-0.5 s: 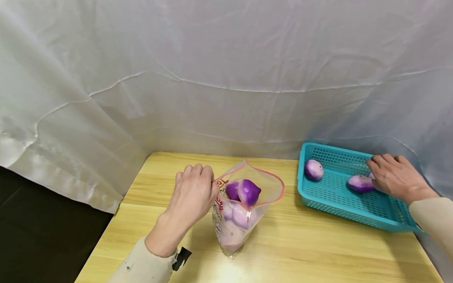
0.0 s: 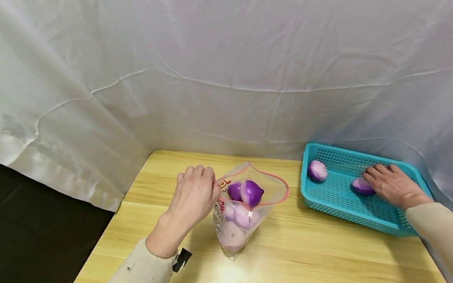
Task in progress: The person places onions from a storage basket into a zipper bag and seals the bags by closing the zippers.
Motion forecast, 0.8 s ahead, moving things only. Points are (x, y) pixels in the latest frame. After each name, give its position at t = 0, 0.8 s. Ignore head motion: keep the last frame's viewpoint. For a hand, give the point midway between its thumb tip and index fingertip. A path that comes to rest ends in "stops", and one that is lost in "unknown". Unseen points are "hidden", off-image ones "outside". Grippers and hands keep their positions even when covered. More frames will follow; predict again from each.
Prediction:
right hand: (370, 182) (359, 182)

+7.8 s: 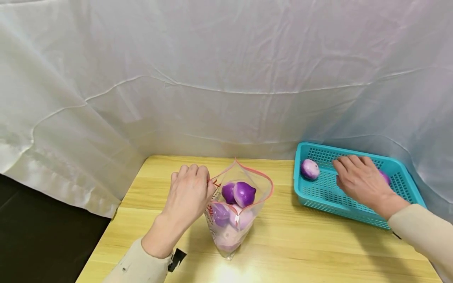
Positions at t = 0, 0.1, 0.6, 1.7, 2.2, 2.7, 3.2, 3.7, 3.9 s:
purple and white onion: (384, 178) hidden hidden hidden (363, 175) (357, 170) (354, 164) (347, 159) (342, 157)
right hand: (339, 169) (343, 169) (366, 174) (373, 178) (366, 171) (362, 172) (360, 167) (355, 162) (349, 159)

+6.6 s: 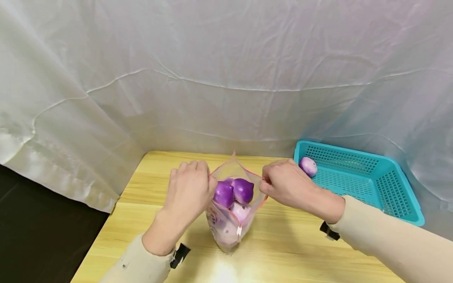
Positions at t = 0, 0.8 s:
clear zipper bag with pink seal: (232, 207) (241, 205)
right hand: (271, 183) (273, 173)

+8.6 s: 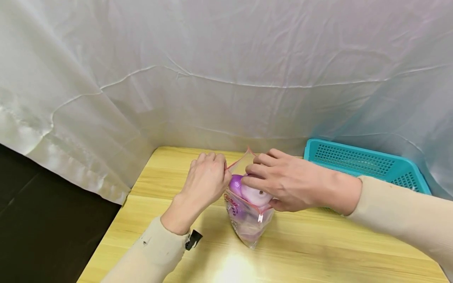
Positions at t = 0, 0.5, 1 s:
pale purple and white onion: (256, 193) (256, 196) (252, 208)

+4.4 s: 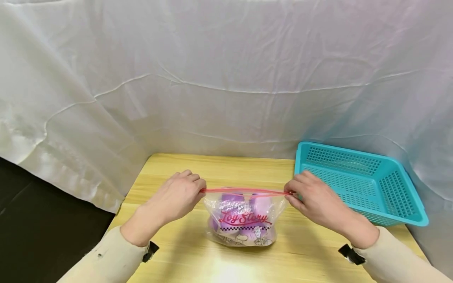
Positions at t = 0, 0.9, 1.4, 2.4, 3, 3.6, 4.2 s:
right hand: (287, 195) (285, 199) (287, 193) (297, 195) (297, 202) (291, 209) (295, 209)

